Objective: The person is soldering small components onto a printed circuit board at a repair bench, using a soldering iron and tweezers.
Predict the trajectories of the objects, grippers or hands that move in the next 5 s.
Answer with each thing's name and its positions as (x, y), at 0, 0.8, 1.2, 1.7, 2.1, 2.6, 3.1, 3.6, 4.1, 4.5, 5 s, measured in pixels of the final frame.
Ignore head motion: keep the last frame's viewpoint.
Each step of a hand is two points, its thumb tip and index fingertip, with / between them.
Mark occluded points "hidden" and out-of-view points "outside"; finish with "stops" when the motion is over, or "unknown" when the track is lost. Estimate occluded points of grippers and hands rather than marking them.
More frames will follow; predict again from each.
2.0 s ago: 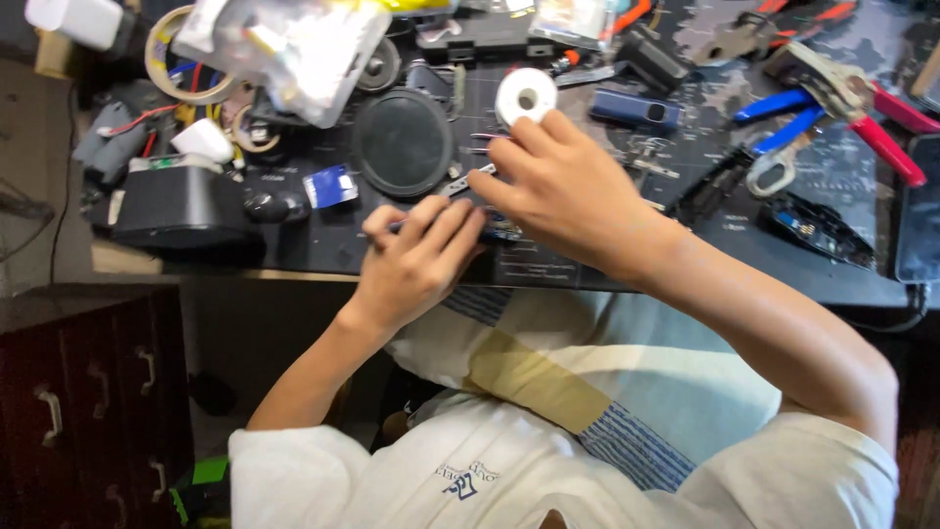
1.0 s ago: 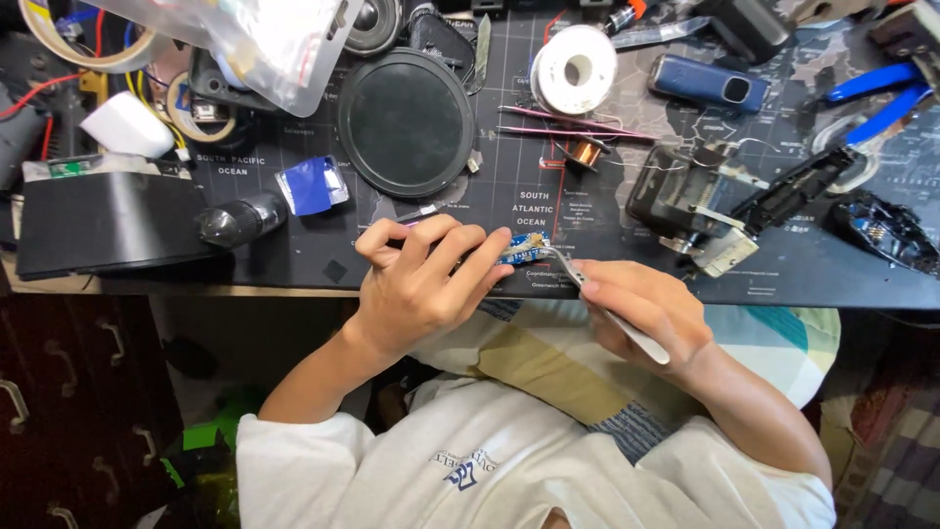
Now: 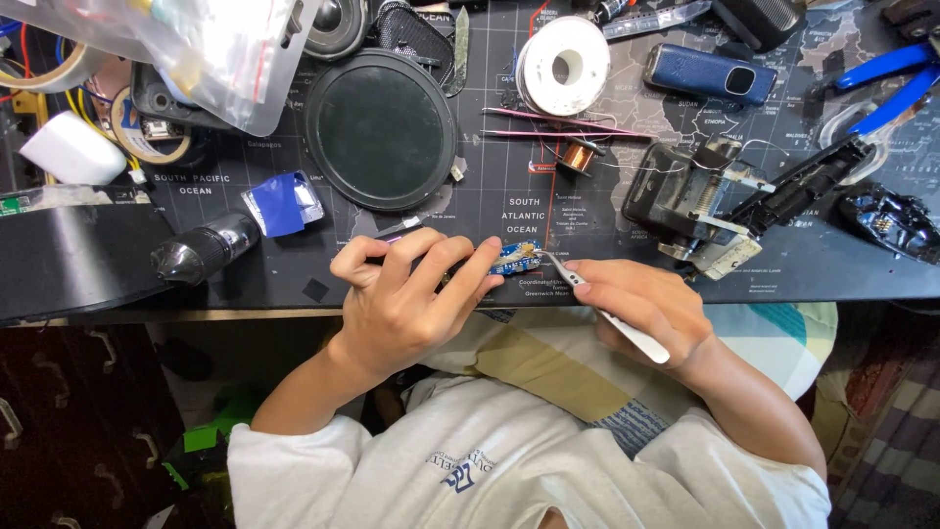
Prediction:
silver curved tweezers: (608, 312) (576, 320) (567, 322) (555, 320) (553, 320) (567, 325) (582, 324) (624, 251) (620, 259) (617, 257) (625, 272)
left hand: (489, 268)/(493, 246) (500, 279)/(491, 250) (502, 279)/(489, 252) (506, 274)/(494, 255) (503, 270)/(492, 258) (501, 267)/(490, 263) (500, 269)/(490, 260) (498, 268)/(488, 261) (496, 269)/(489, 260) (500, 272)/(491, 255) (497, 267)/(515, 245)
right hand: (591, 304)/(574, 288) (565, 320)/(554, 299) (567, 324)/(543, 305) (556, 310)/(531, 304) (549, 306)/(524, 304) (562, 319)/(540, 304) (581, 329)/(551, 309) (586, 246)/(590, 238) (578, 248)/(590, 243) (574, 247)/(587, 242) (576, 255)/(588, 252)

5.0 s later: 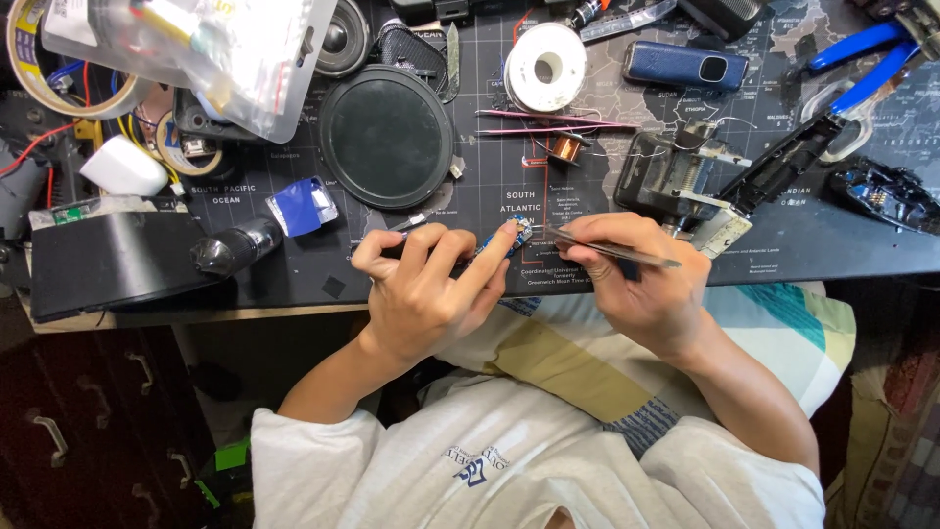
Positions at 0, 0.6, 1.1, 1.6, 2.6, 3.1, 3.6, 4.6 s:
silver curved tweezers: (614, 250) (595, 233) (599, 244) (598, 276) (591, 258) (587, 250) (593, 247) (532, 227)
left hand: (495, 254)/(510, 232) (477, 250)/(513, 232) (479, 249)/(514, 232) (480, 251)/(513, 233) (480, 232)/(514, 206) (490, 244)/(515, 227) (487, 244)/(514, 228) (491, 235)/(526, 217)
right hand: (567, 237)/(579, 235) (571, 229)/(565, 229) (568, 234)/(564, 237) (560, 260)/(555, 255) (558, 218)/(533, 216) (551, 244)/(548, 241) (564, 242)/(558, 242) (549, 226)/(532, 199)

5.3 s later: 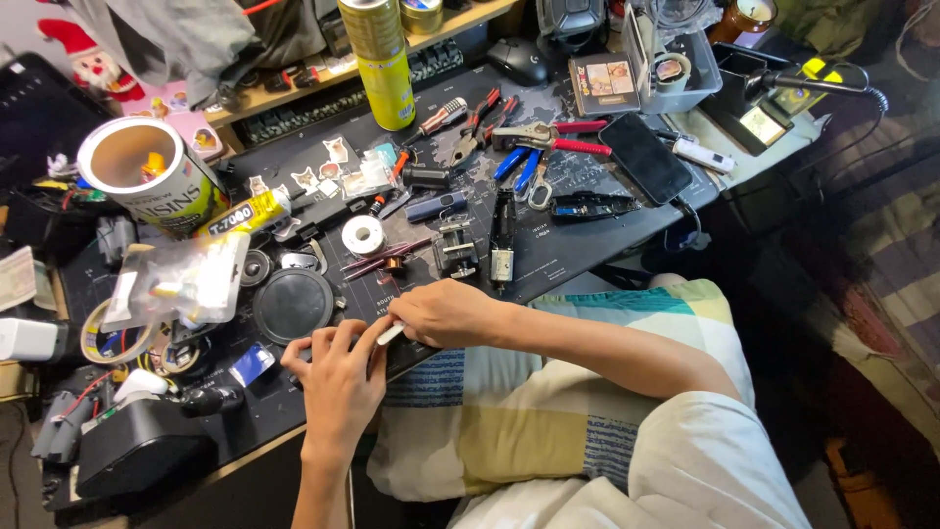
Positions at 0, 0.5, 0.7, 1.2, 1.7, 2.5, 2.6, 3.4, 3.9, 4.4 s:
blue circuit board: hidden hidden hidden hidden (393, 334) (385, 322) (385, 324) (400, 331) (397, 331) (420, 327)
silver curved tweezers: (391, 334) (393, 336) (394, 336) (401, 322) (434, 326) (452, 315) (453, 316) (446, 319) (444, 317) hidden
left hand: (380, 344)/(391, 319) (376, 342)/(389, 320) (375, 341)/(388, 317) (383, 339)/(391, 320) (387, 345)/(378, 322) (402, 335)/(403, 337) (400, 337)/(401, 339) (387, 335)/(393, 331) (391, 332)/(388, 336) (407, 327)/(407, 330)
right hand: (406, 322)/(412, 317) (408, 328)/(412, 321) (408, 332)/(411, 320) (414, 319)/(406, 310) (428, 325)/(421, 320) (426, 322)/(418, 321) (424, 325)/(413, 318) (439, 323)/(437, 324) (445, 312)/(439, 309) (417, 335)/(407, 318)

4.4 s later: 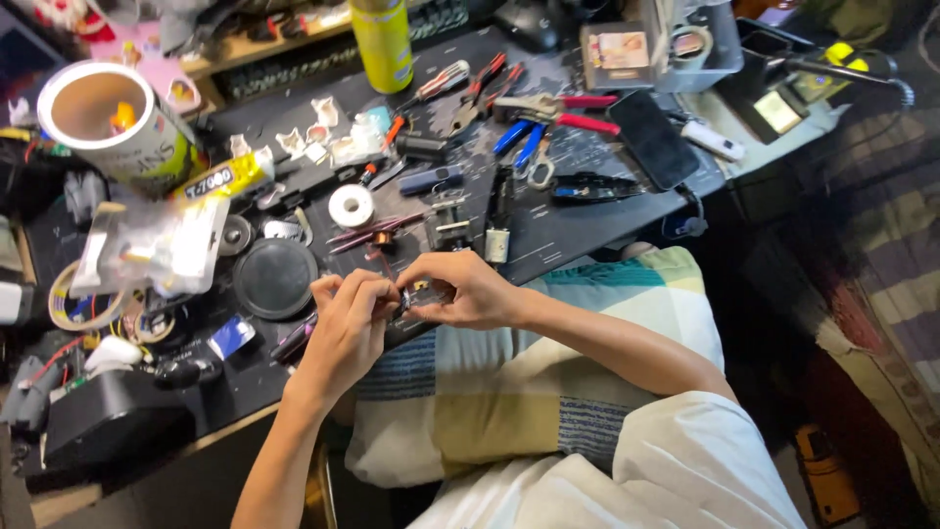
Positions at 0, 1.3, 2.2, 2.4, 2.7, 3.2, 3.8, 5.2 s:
blue circuit board: (407, 298) (439, 285) (453, 290) (452, 290) (450, 290) (450, 294) (460, 281) (453, 275)
silver curved tweezers: hidden hidden (508, 305) (506, 304) (509, 304) (509, 304) (520, 289) (517, 278)
small beige tape strip: hidden hidden (416, 293) (408, 291) (387, 287) (321, 301) hidden hidden
left hand: (393, 297)/(393, 300) (412, 279)/(413, 288) (401, 283)/(405, 291) (389, 285)/(393, 293) (362, 292)/(371, 293) (303, 282)/(301, 289) (352, 285)/(348, 289) (380, 295)/(386, 291)
right hand: (404, 307)/(393, 288) (426, 301)/(433, 266) (442, 308)/(450, 276) (441, 306)/(449, 274) (443, 305)/(453, 275) (448, 310)/(456, 278) (459, 299)/(468, 264) (451, 296)/(460, 253)

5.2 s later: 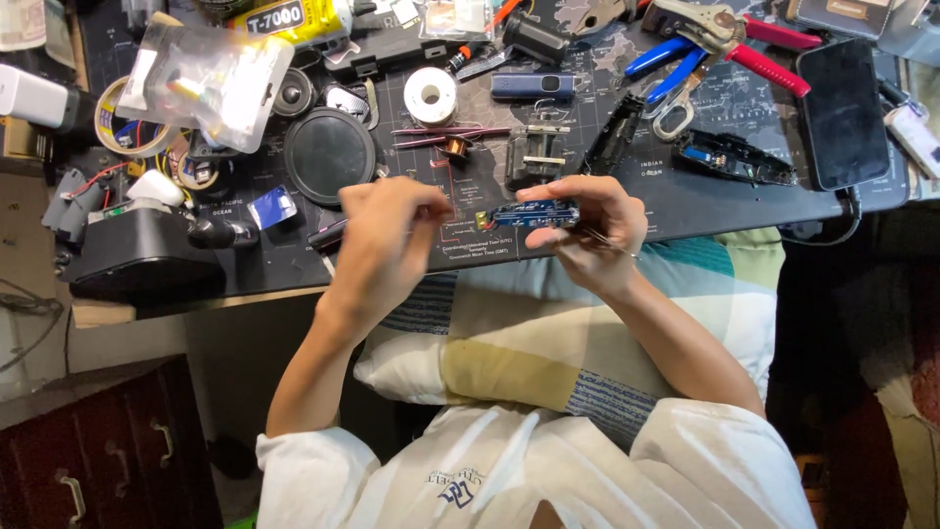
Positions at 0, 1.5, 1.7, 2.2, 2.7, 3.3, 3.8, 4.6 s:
blue circuit board: (533, 215) (521, 255) (511, 252) (513, 239) (491, 264) (487, 256) (489, 266) (490, 264)
silver curved tweezers: (608, 242) (591, 226) (592, 227) (597, 224) (580, 248) (632, 219) (673, 197) (673, 197)
left hand: (443, 210)/(452, 209) (498, 277)/(498, 274) (487, 275)/(479, 278) (422, 227)/(442, 210) (501, 290)/(475, 236) (502, 274)/(479, 248) (499, 289)/(476, 254) (499, 282)/(475, 254)
right hand: (522, 238)/(550, 190) (523, 267)/(512, 223) (524, 267)/(517, 222) (525, 252)/(526, 207) (499, 283)/(507, 233) (679, 264)/(645, 145) (630, 185)/(639, 159) (626, 207)/(645, 188)

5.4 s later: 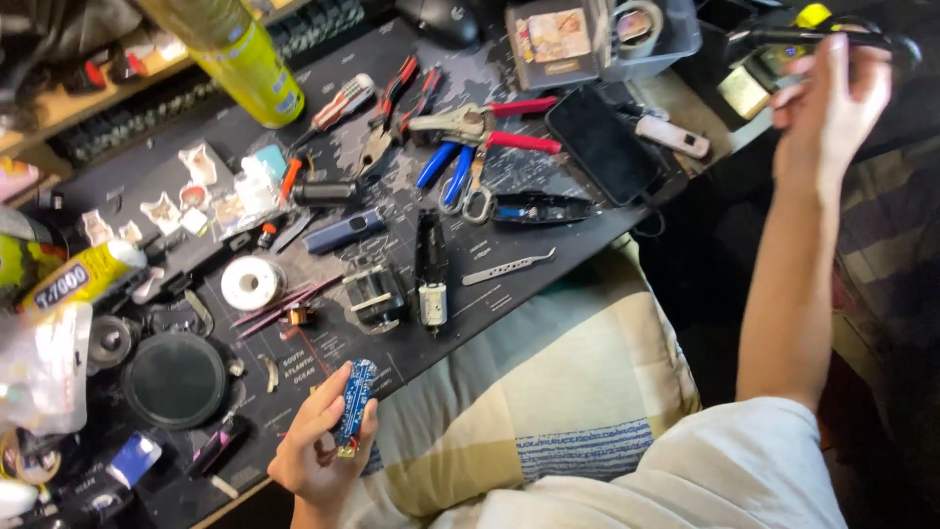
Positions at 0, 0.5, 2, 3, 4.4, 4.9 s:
black-handled soldering iron: (808, 38) hidden (449, 370) stops
left hand: (374, 407)/(344, 406) (381, 413)/(363, 394) (385, 397)/(349, 395) (382, 401)/(350, 401) stops

